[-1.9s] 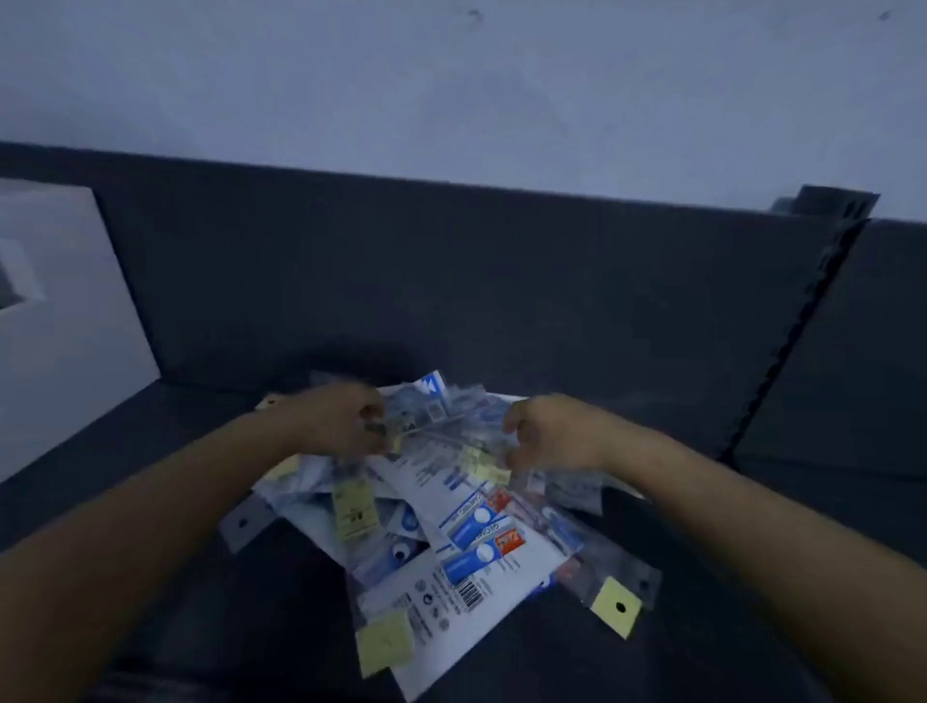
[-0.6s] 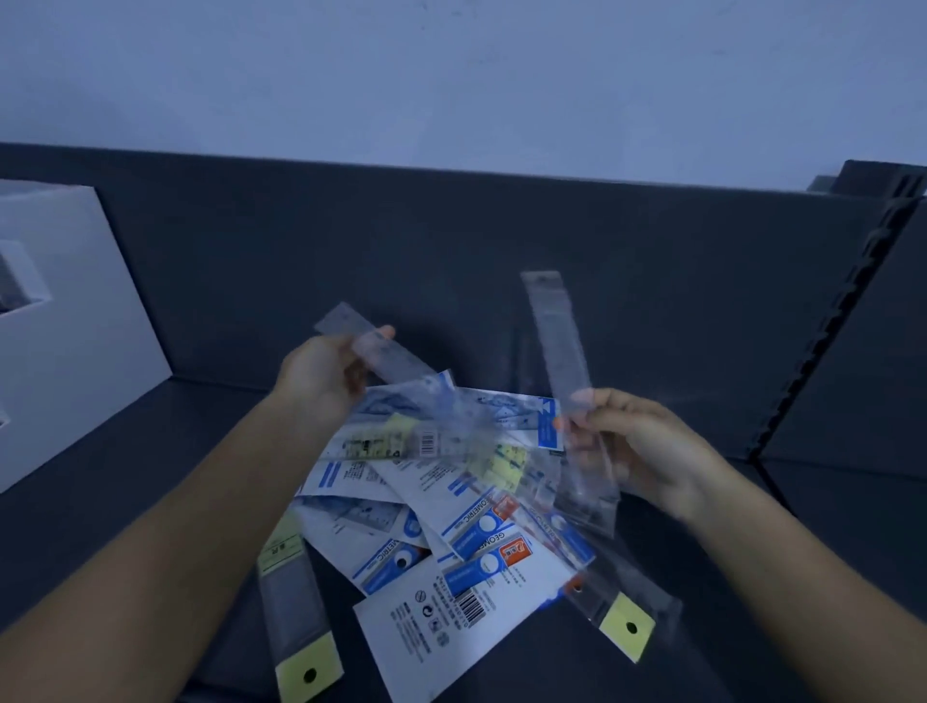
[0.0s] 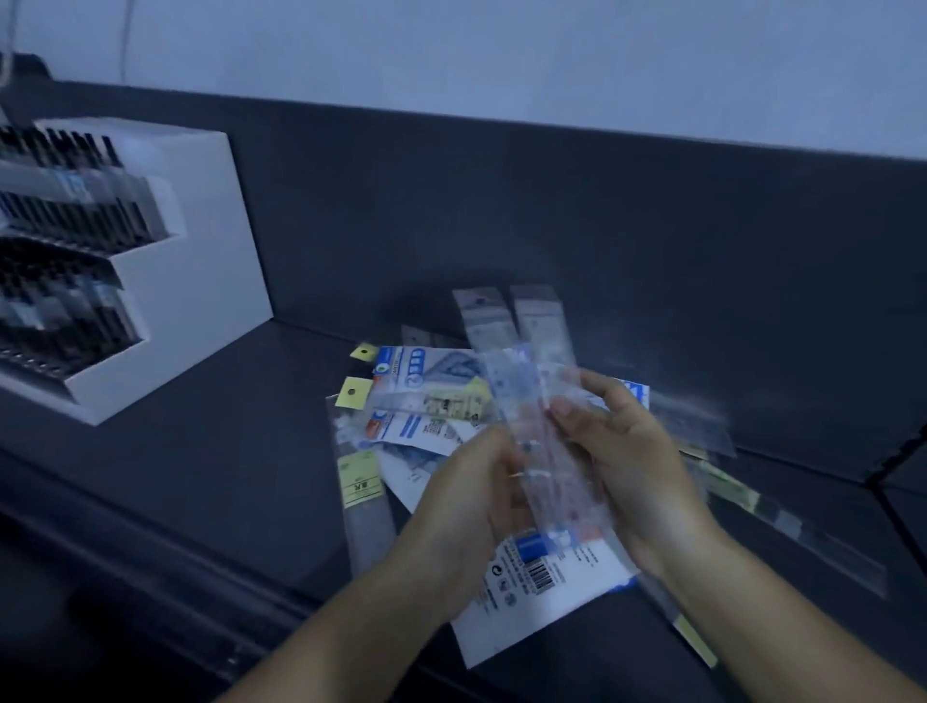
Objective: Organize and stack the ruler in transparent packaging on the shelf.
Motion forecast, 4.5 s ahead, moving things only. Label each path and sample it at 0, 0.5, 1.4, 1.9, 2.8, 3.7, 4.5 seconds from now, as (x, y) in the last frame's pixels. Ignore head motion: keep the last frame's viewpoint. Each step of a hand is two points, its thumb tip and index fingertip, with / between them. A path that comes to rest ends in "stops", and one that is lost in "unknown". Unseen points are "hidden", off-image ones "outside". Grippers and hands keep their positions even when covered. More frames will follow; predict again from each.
bunch of clear packaged rulers: (533, 413) (511, 426) (506, 431) (498, 408) (393, 412) (479, 377) (460, 425)
slim packaged ruler with yellow tag: hidden (606, 456) (620, 367) (587, 430) (546, 396) (574, 414) (574, 414)
left hand: (541, 454)/(575, 428) (515, 415)/(540, 425) (515, 425)/(532, 430) (503, 389)/(550, 423) (414, 403)/(421, 398) (505, 387)/(525, 410) (474, 407)/(498, 430)
right hand: (547, 405)/(544, 380) (687, 470)/(695, 470) (767, 409)/(767, 407) (557, 473)/(565, 489) (518, 429)/(531, 419) (496, 478)/(497, 482) (791, 380)/(787, 379)

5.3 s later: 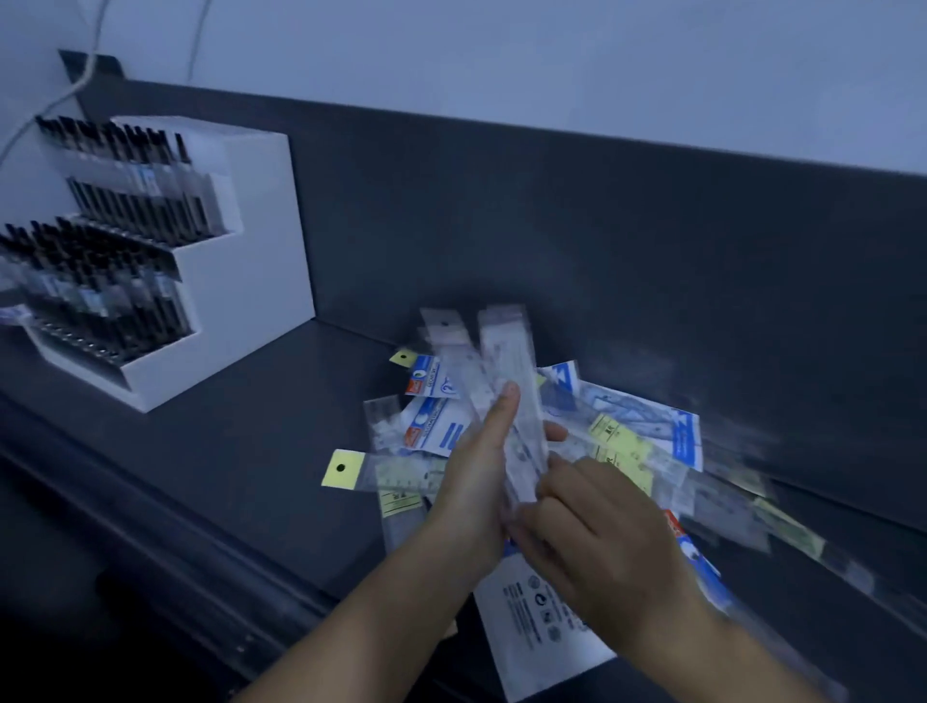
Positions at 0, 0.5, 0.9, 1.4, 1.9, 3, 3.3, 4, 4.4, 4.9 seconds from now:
bunch of clear packaged rulers: (510, 413) (456, 412) (321, 394) (299, 401) (394, 403) (367, 410) (375, 413) (390, 392) (412, 358) (427, 347)
wide packaged ruler with yellow tag: (401, 507) (401, 507) (407, 541) (399, 518) hidden hidden hidden hidden hidden hidden
packaged ruler with yellow tag and barcode: (413, 474) (413, 474) (401, 473) (438, 518) (532, 577) (532, 577) (532, 577) (532, 577) hidden hidden
slim packaged ruler with yellow tag: (620, 439) (620, 439) (620, 439) (620, 439) hidden hidden (683, 443) (670, 462) (674, 504) (679, 551)
left hand: (521, 382)/(570, 435) (473, 395)/(505, 425) (329, 365)/(348, 380) (306, 363)/(327, 379) (416, 380)/(436, 399) (386, 383)/(410, 397) (396, 388)/(419, 404) (407, 372)/(429, 386) (430, 338)/(446, 353) (446, 331)/(463, 344)
right hand: (523, 495)/(538, 521) (450, 528)/(457, 492) (381, 521)/(423, 488) (477, 530)/(433, 472) (557, 475)/(576, 431) (655, 382)/(654, 396) (521, 431)/(545, 395) (496, 495)/(485, 428) (528, 431)/(551, 446) (545, 403)/(557, 404)

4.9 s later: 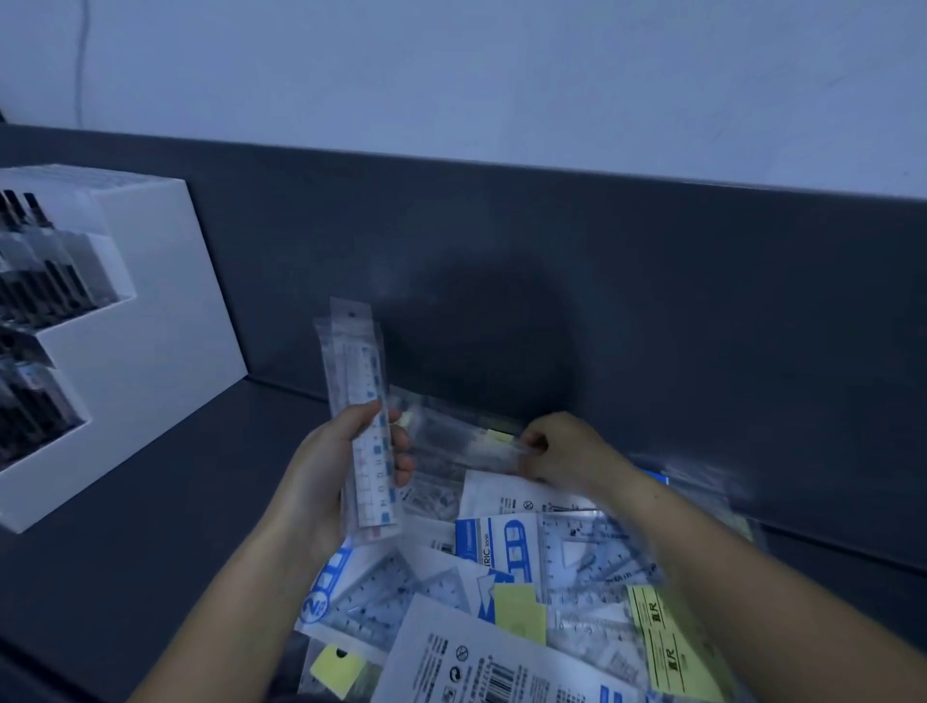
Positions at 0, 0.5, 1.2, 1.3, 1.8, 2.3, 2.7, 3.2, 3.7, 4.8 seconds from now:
bunch of clear packaged rulers: (362, 423) (417, 409) (495, 471) (487, 472) (535, 501) (524, 525) (634, 545) (792, 600) (616, 624) (525, 544)
slim packaged ruler with yellow tag and barcode: hidden hidden (709, 493) (701, 490) (760, 425) (702, 532) (732, 546) hidden hidden hidden
left hand: (384, 401)/(404, 414) (455, 401)/(464, 413) (552, 477)/(539, 468) (544, 478)/(538, 471) (593, 503)/(591, 504) (552, 500)/(581, 517) (679, 538)/(694, 571) (840, 604)/(847, 614) (662, 620)/(661, 600) (583, 542)/(574, 534)
right hand: (509, 463)/(523, 464) (470, 437)/(479, 419) (789, 578)/(795, 559) (802, 507)/(820, 507) outside (796, 578)/(776, 573) outside/(883, 657) outside outside outside

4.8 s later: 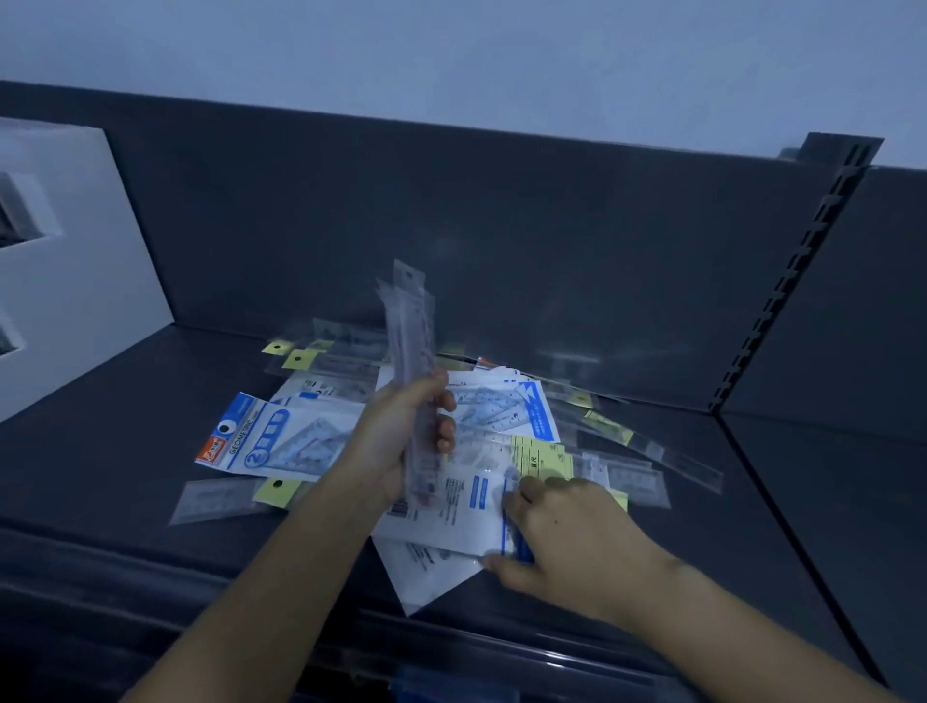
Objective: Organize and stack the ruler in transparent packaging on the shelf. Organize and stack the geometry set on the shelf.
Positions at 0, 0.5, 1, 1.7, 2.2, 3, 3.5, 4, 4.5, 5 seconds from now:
bunch of clear packaged rulers: (414, 384) (424, 381) (771, 422) outside outside outside outside outside hidden hidden
stack of blue and white geometry sets: (287, 439) (287, 439) (287, 439) (287, 439) (287, 439) (287, 439) (287, 439) (287, 439) (287, 439) (312, 432)
left hand: (452, 375)/(449, 377) (440, 357)/(447, 362) (714, 407)/(701, 386) (873, 459)/(888, 449) (924, 501)/outside outside outside (876, 602)/(912, 601) (530, 666)/(547, 667) (369, 474)/(341, 453)
right hand: (478, 548)/(512, 514) (530, 477)/(563, 485) (714, 466)/(643, 476) outside outside outside outside outside (684, 571)/(675, 571) (470, 439)/(479, 403)

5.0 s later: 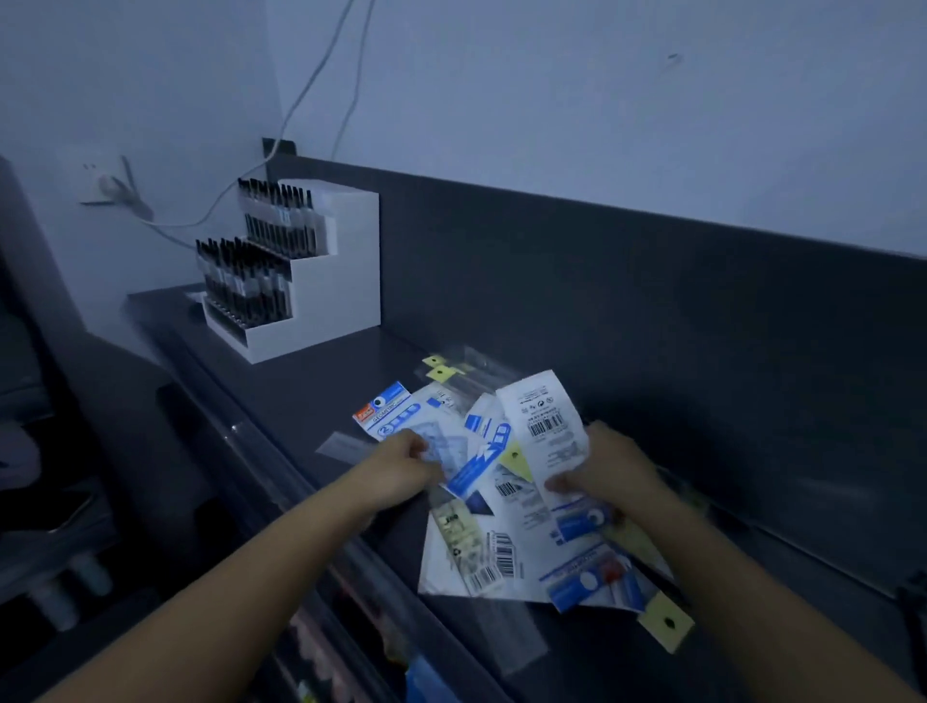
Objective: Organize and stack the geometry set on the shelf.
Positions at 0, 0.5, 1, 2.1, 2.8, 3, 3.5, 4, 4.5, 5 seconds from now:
stack of blue and white geometry sets: (432, 432) (442, 438) (444, 423) (467, 320) (423, 389) (431, 388) (427, 389) (426, 397) (425, 410) (412, 400)
left hand: (442, 471)/(432, 448) (403, 401)/(407, 387) (411, 331)/(416, 330) (436, 261)/(436, 244) (430, 356)/(427, 354) (436, 331)/(445, 345) (431, 361)/(437, 358) (411, 366)/(406, 354) (409, 364)/(426, 364) (387, 372)/(400, 346)
right hand: (542, 485)/(566, 457) (446, 465)/(444, 460) (467, 370)/(466, 365) (447, 344)/(447, 346) (499, 419)/(505, 409) (552, 301)/(545, 303) (520, 353)/(513, 357) (540, 384)/(543, 383) (464, 406)/(434, 399) (503, 420)/(541, 399)

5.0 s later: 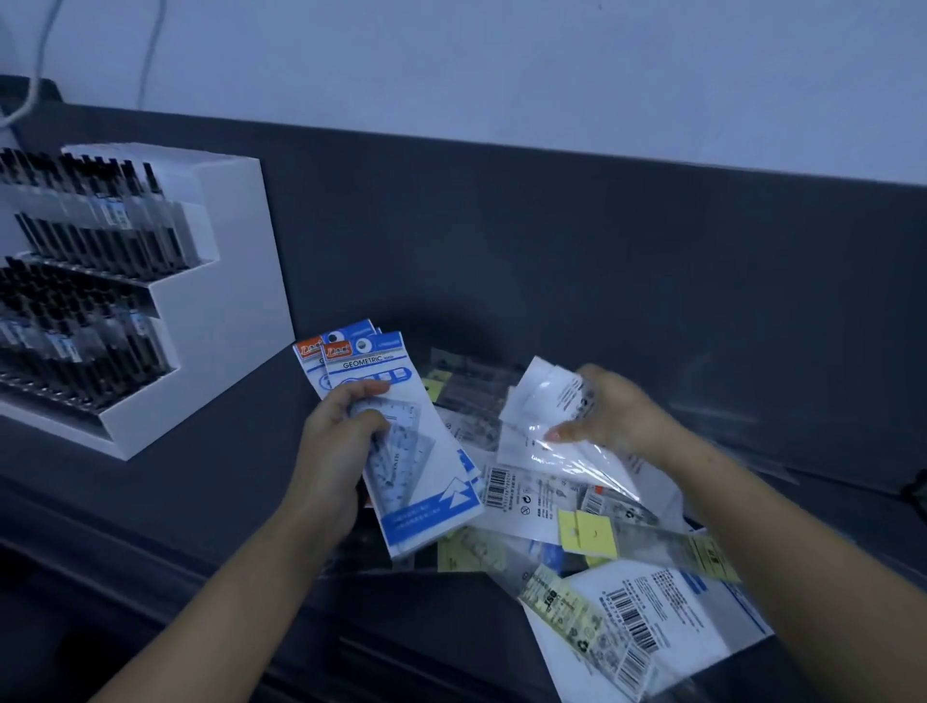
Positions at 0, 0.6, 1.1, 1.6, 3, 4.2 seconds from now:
stack of blue and white geometry sets: (398, 439) (446, 457) (397, 404) (337, 413) (522, 431) (503, 390)
left hand: (382, 425)/(395, 386) (367, 365)/(432, 358) (395, 379)/(317, 308) (319, 374)/(321, 348) (536, 370)/(536, 361) (504, 363)/(485, 332)
right hand: (541, 439)/(566, 399) (476, 431)/(468, 428) (468, 398)/(453, 374) (479, 452)/(495, 437) (525, 391)/(500, 380) (529, 357)/(533, 359)

